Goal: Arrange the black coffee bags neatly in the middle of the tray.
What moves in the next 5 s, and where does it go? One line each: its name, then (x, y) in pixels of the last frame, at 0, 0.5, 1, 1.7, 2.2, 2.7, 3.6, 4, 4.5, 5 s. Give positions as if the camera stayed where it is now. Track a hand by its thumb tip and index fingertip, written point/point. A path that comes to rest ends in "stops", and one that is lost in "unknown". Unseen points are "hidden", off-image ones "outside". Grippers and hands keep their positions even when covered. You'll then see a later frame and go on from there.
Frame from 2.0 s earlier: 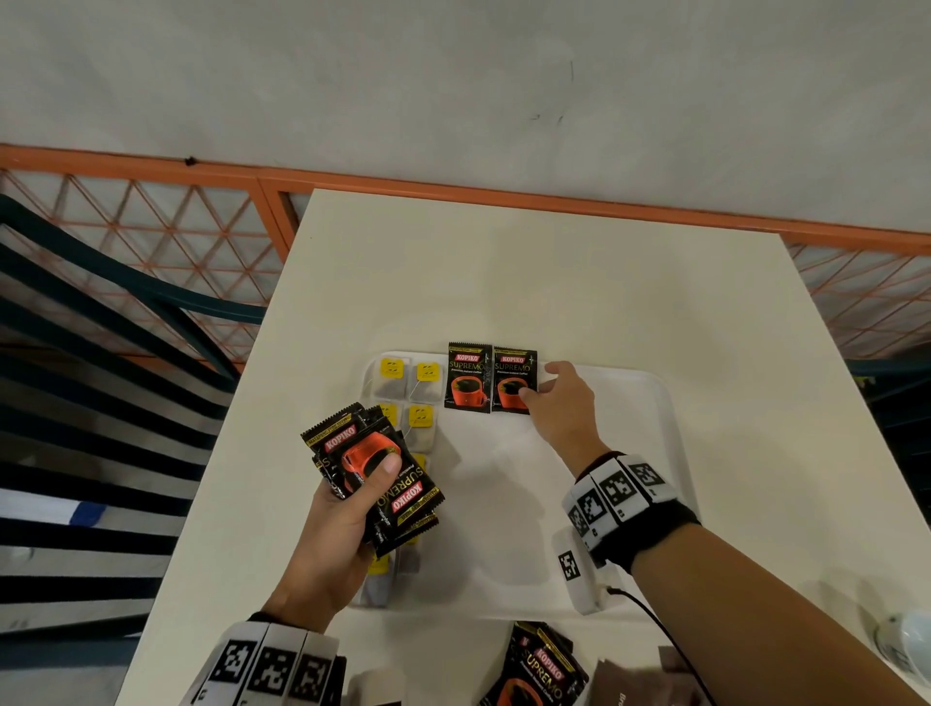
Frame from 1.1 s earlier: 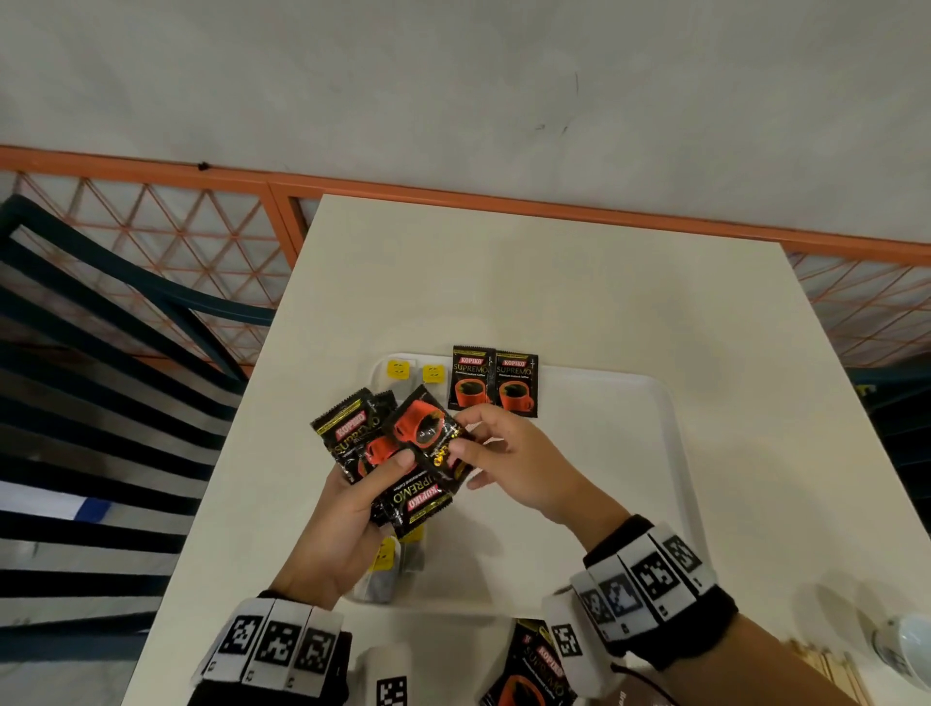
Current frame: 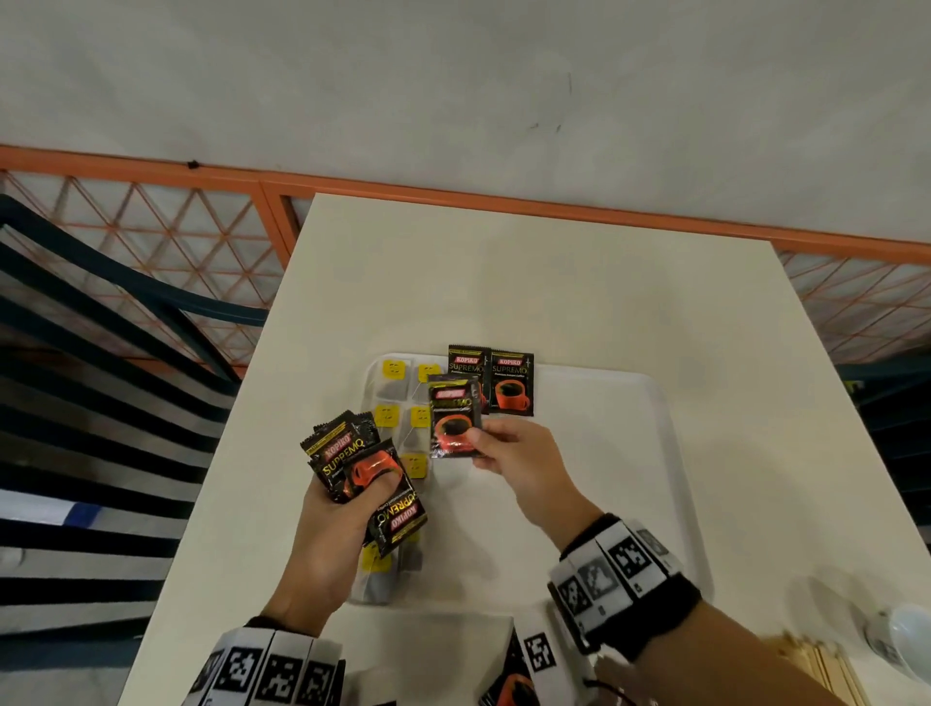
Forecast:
bunch of black coffee sachets: (364, 477) (354, 483) (378, 467) (384, 462) (384, 462) (387, 469) (393, 468) (371, 478) (380, 483) (395, 475)
black coffee sachet: (454, 416) (459, 396) (471, 384) stops
black coffee sachet: hidden hidden (409, 478) (457, 496) (464, 428) (509, 406) (518, 388) stops
black coffee sachet: hidden hidden hidden hidden hidden (384, 457) (431, 456) (460, 432) (460, 416) (462, 418)
left hand: (392, 476)/(380, 447) (382, 486)/(372, 453) (422, 468)/(402, 437) (438, 486)/(420, 443) (431, 473)/(413, 435) (398, 460)/(408, 432) (425, 465)/(422, 430) (391, 466)/(389, 442) (391, 475)/(400, 447) (401, 472)/(404, 447)
right hand: (469, 434)/(468, 426) (478, 411)/(489, 404) (417, 449)/(421, 450) (442, 459)/(443, 405) (476, 434)/(479, 436) (525, 401)/(528, 400) (441, 461)/(446, 459) (474, 437)/(470, 434) (476, 415)/(484, 414) (486, 408)/(490, 412)

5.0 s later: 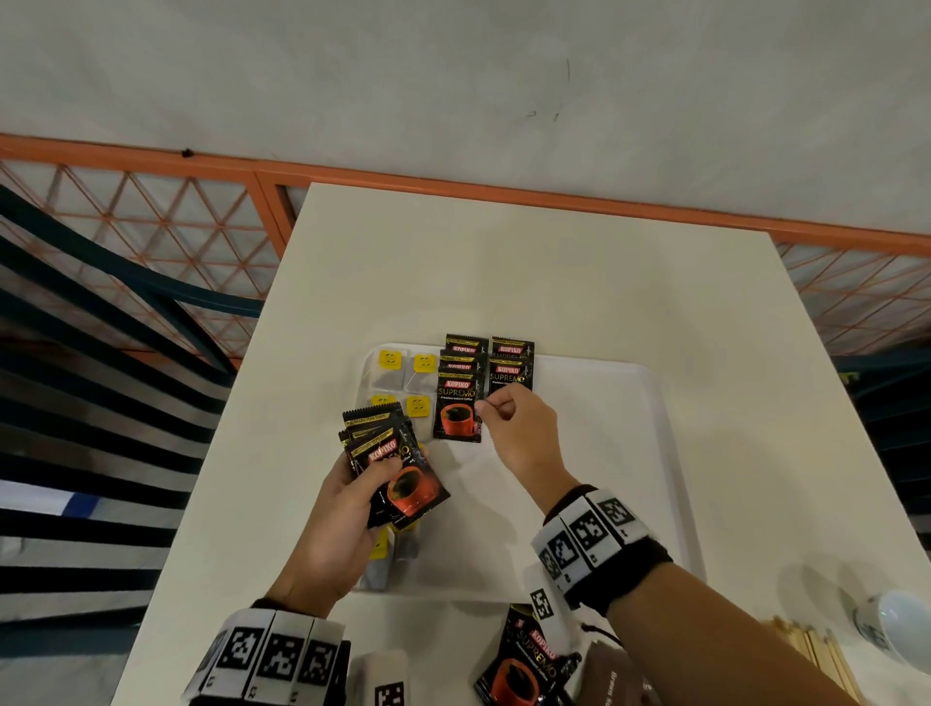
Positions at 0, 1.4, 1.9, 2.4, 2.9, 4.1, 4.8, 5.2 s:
black coffee sachet: (403, 475) (504, 408) (507, 410) (504, 414) (506, 410) (500, 399) stops
black coffee sachet: hidden (413, 453) (421, 457) (416, 456) (417, 458) (453, 436) (451, 429) (452, 416)
black coffee sachet: hidden hidden hidden hidden hidden (385, 452) (390, 451) (433, 443)
left hand: (397, 462)/(401, 436) (415, 462)/(412, 428) (422, 466)/(416, 431) (417, 465)/(413, 434) (417, 468)/(414, 436) (384, 453)/(397, 436) (389, 454)/(398, 439) (423, 451)/(424, 429)
right hand: (482, 398)/(487, 402) (527, 415)/(530, 412) (529, 416)/(537, 416) (513, 389)/(532, 375) (538, 370)/(529, 374) (477, 442)/(475, 431) (474, 424)/(478, 433) (449, 454)/(455, 448)

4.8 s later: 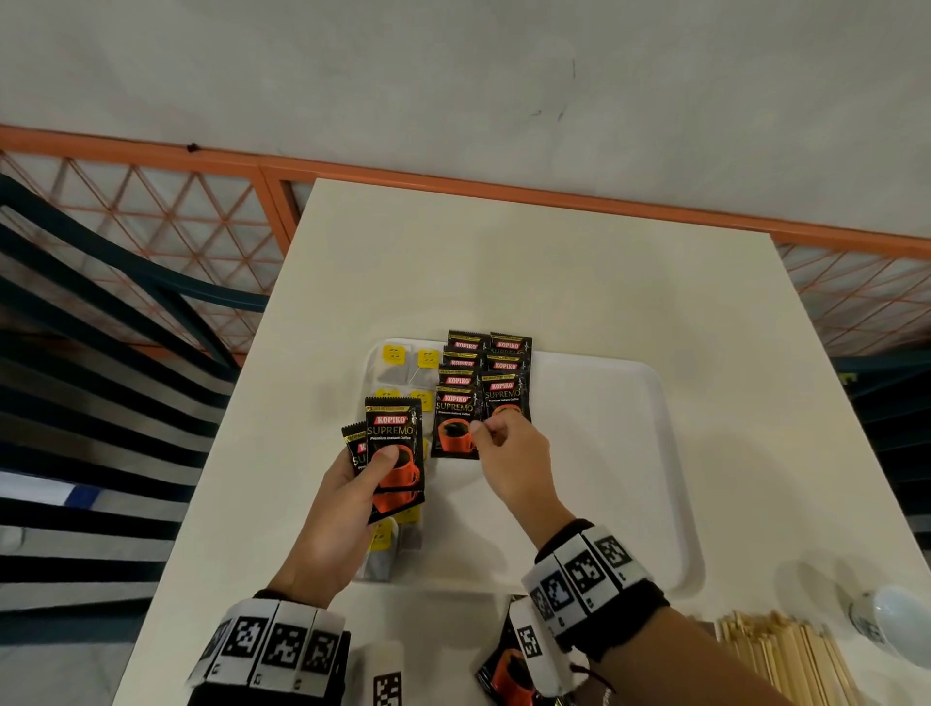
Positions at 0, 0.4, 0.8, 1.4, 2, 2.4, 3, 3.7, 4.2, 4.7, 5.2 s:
black coffee sachet: (394, 444) (435, 437) (507, 423) (503, 414) (504, 398) stops
black coffee sachet: hidden hidden (401, 464) (435, 461) (454, 437) (453, 427) stops
bunch of black coffee sachets: (505, 664) (505, 664) (505, 664) (505, 664) (505, 664) (505, 664) (499, 640) (483, 642) (484, 624) (427, 590) (384, 530)
left hand: (394, 446)/(403, 432) (428, 443)/(429, 422) (414, 456)/(427, 438) (433, 456)/(439, 438) (355, 518)/(373, 502) (426, 643)/(437, 633) outside (488, 687)/(461, 616) outside/(480, 658) (441, 678)/(418, 601) (407, 630)/(384, 570)
right hand: (477, 418)/(481, 427) (453, 447)/(459, 441) (527, 429)/(531, 424) (493, 426)/(489, 434) (461, 436)/(477, 434) (499, 486)/(509, 485) outside/(553, 606) outside/(527, 666) outside/(527, 660) (517, 649)/(531, 622) (519, 641)/(516, 639)

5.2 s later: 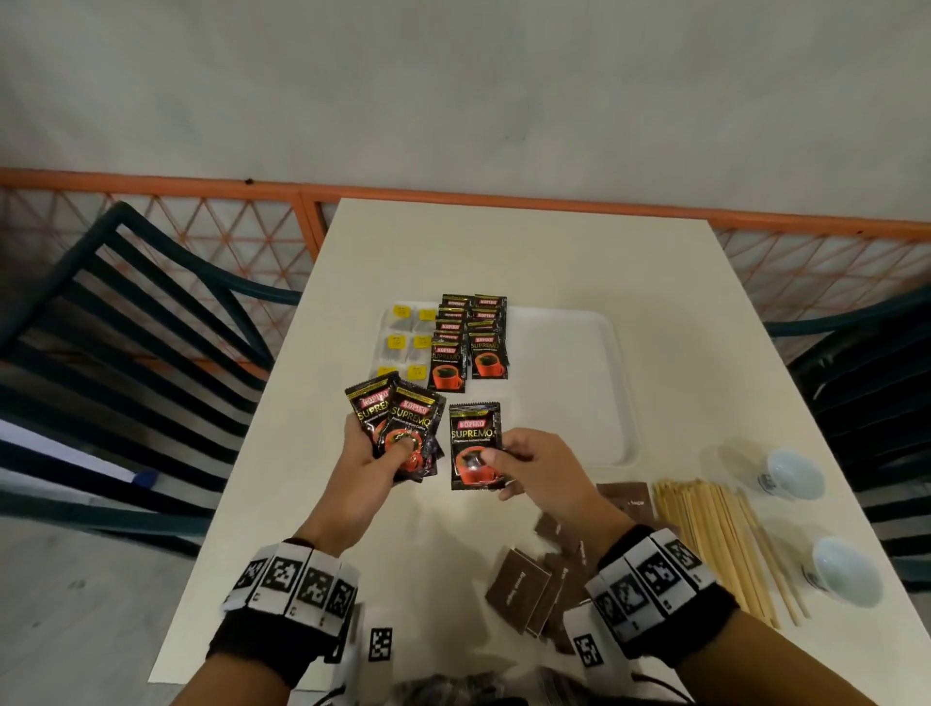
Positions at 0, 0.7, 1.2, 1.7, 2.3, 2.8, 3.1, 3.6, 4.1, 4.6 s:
bunch of black coffee sachets: (396, 424) (370, 416) (383, 423) (410, 412) (388, 418) (392, 426) (401, 423) (424, 421) stops
black coffee sachet: (476, 445) (487, 371) (486, 365) (475, 326) stops
black coffee sachet: hidden (383, 417) (394, 422) (425, 411) (458, 388) (449, 386) (446, 384) (445, 374) stops
black coffee sachet: hidden hidden hidden hidden (384, 404) (390, 410) (402, 407) (445, 399) (489, 386) (485, 385)
left hand: (409, 438)/(393, 403) (380, 421)/(380, 387) (393, 423)/(391, 392) (420, 412)/(417, 376) (391, 404)/(393, 381) (396, 412)/(396, 387) (407, 407)/(404, 383) (430, 401)/(435, 378) (420, 412)/(425, 389) (426, 410)/(428, 388)
right hand: (485, 451)/(484, 455) (506, 384)/(504, 384) (503, 375)/(508, 374) (447, 363)/(447, 379) (459, 376)/(468, 378) (451, 374)/(466, 367) (456, 354)/(461, 370) (455, 397)/(458, 398) (497, 381)/(504, 382) (489, 370)/(493, 379)

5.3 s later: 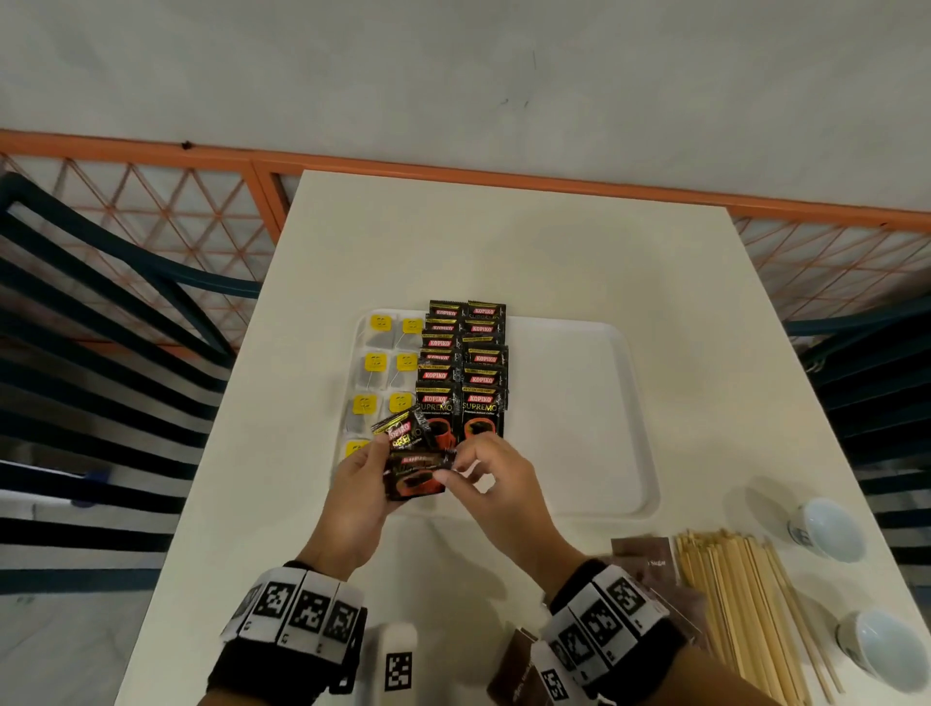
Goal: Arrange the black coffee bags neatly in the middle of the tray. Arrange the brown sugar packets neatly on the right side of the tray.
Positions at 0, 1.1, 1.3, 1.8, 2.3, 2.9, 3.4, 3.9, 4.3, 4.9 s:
black coffee sachet: (404, 437) (434, 467) (436, 465) (441, 476) stops
black coffee sachet: (422, 473) (483, 468) stops
bunch of brown sugar packets: (519, 670) (519, 670) (519, 670) outside outside outside outside outside outside outside
brown sugar packet: hidden hidden hidden hidden hidden hidden hidden (529, 568) (497, 577) (473, 577)
left hand: (381, 432)/(416, 438) (420, 449)/(408, 433) (424, 454)/(419, 446) (561, 698)/(523, 609) (563, 697)/(556, 660) (532, 616)/(550, 603) (539, 567)/(550, 588) (507, 597)/(525, 623) (467, 571)/(498, 598) (419, 585)/(434, 587)
right hand: (436, 471)/(452, 473) (499, 466)/(514, 458) (513, 463)/(522, 459) (632, 605)/(628, 604) (586, 704)/(645, 645) (548, 638)/(539, 599) (517, 677)/(512, 604) (524, 557)/(517, 561) (507, 570)/(508, 532) (477, 588)/(466, 538)

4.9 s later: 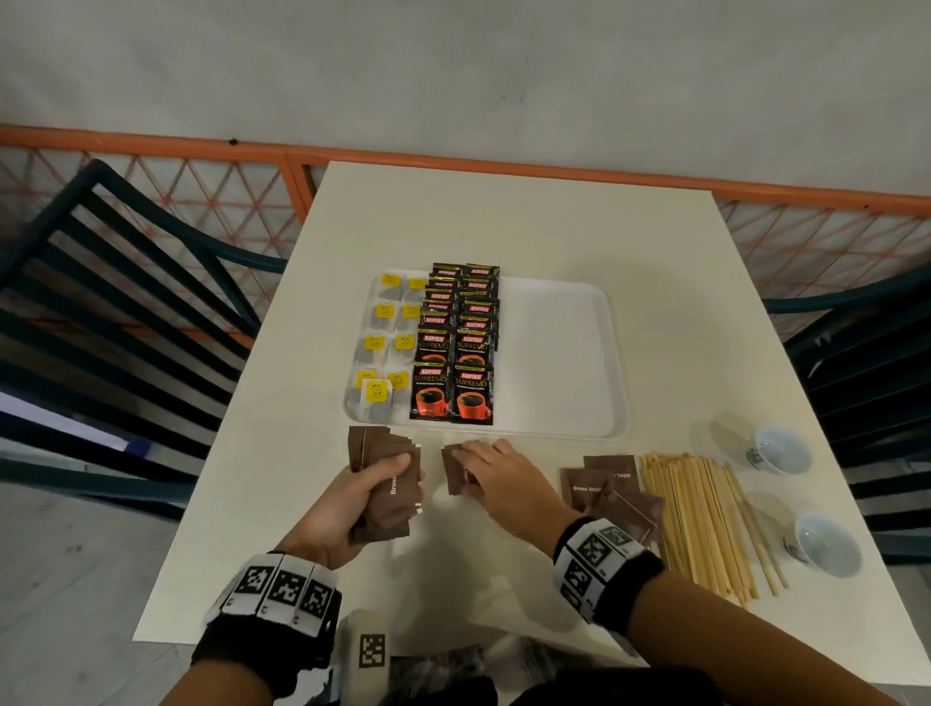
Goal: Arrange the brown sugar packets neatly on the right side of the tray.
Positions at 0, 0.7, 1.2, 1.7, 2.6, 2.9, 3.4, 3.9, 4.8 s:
bunch of brown sugar packets: (384, 483) (443, 478) (469, 428) (405, 350) (402, 350) (413, 350) (430, 334) (428, 312) (412, 345)
brown sugar packet: (458, 469) (524, 447) (529, 401) (455, 314) (518, 275) (518, 276) (516, 254) stops
brown sugar packet: hidden hidden hidden hidden (411, 342) (422, 340) (445, 326) (471, 297) (523, 291)
left hand: (410, 456)/(422, 460) (472, 454)/(485, 452) (499, 405)/(507, 389) (425, 334)/(435, 307) (418, 320)/(429, 312) (428, 325)/(439, 318) (444, 318)/(454, 298) (464, 294)/(459, 289) (425, 321)/(433, 306)
right hand: (462, 481)/(455, 445) (525, 443)/(511, 423) (530, 392)/(512, 341) (463, 344)/(458, 346) (532, 289)/(533, 286) (532, 285)/(535, 283) (488, 275)/(493, 287) (472, 299)/(472, 291) (528, 300)/(532, 293)

